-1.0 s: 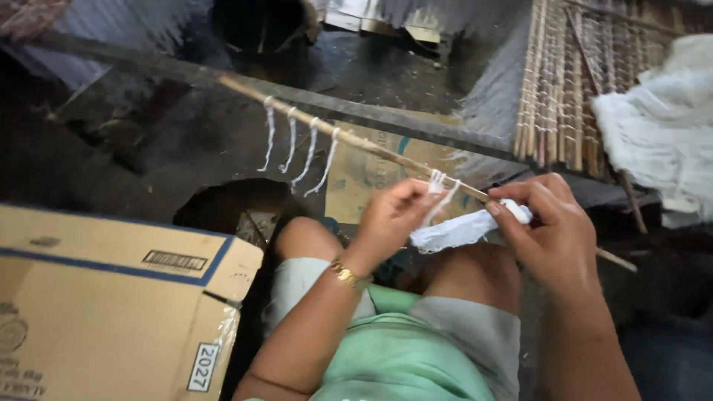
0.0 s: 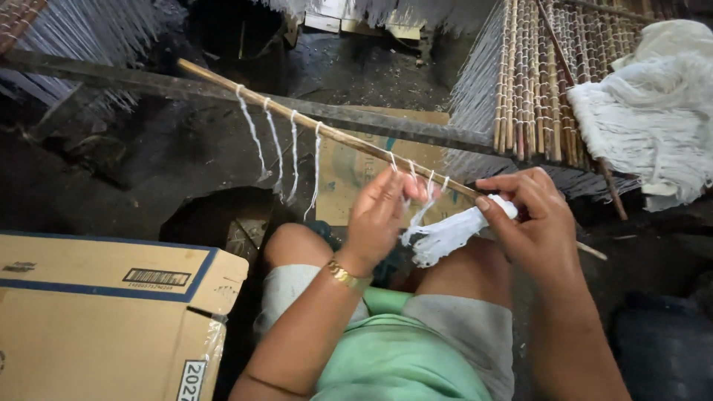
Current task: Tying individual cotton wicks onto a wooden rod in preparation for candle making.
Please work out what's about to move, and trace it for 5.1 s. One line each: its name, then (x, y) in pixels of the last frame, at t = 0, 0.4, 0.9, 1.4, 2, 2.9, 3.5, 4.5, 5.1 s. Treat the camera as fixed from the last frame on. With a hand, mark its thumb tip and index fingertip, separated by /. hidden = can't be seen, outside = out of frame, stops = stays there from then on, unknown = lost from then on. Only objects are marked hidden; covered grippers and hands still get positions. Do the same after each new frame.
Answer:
wooden rod with tied wicks: (392, 158) (396, 160) (446, 125) (422, 165) (364, 139) (358, 138) stops
small bundle of white cotton wicks: (459, 228) (444, 224) (495, 214) (480, 211) (469, 221) (459, 225) (458, 232) (462, 227) (471, 231)
left hand: (396, 172)/(415, 198) (337, 161)/(344, 159) (336, 186)/(350, 212) (469, 187)/(482, 178) (464, 209)/(466, 206) (425, 185)/(430, 186) (442, 196)/(452, 196) (428, 179)/(426, 182) (432, 200)/(419, 198)
right hand: (476, 198)/(493, 206) (472, 200)/(472, 191) (535, 168)/(546, 155) (496, 207)/(483, 181) (506, 206)/(499, 197) (501, 195)/(498, 202) (493, 209)/(498, 218) (492, 204)/(482, 194) (499, 207)/(490, 200)

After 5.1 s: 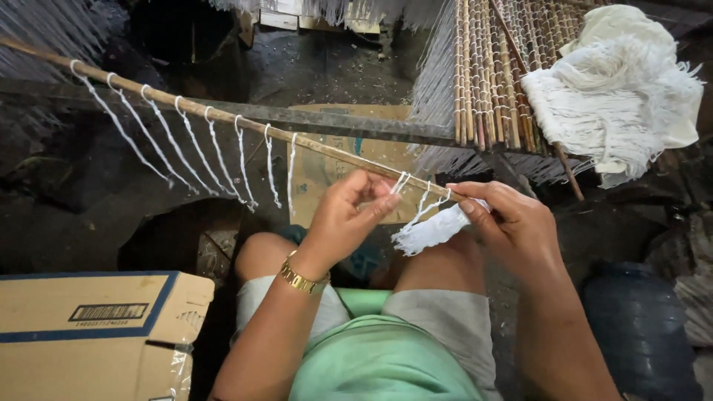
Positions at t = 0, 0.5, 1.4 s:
wooden rod with tied wicks: (314, 145) (315, 128) (397, 94)
small bundle of white cotton wicks: (438, 227) (432, 227) (482, 207)
left hand: (396, 200)/(383, 199) (380, 174)/(389, 198) (310, 203)/(323, 217)
right hand: (462, 201)/(454, 195) (449, 196)/(457, 206) (522, 152)/(531, 155)

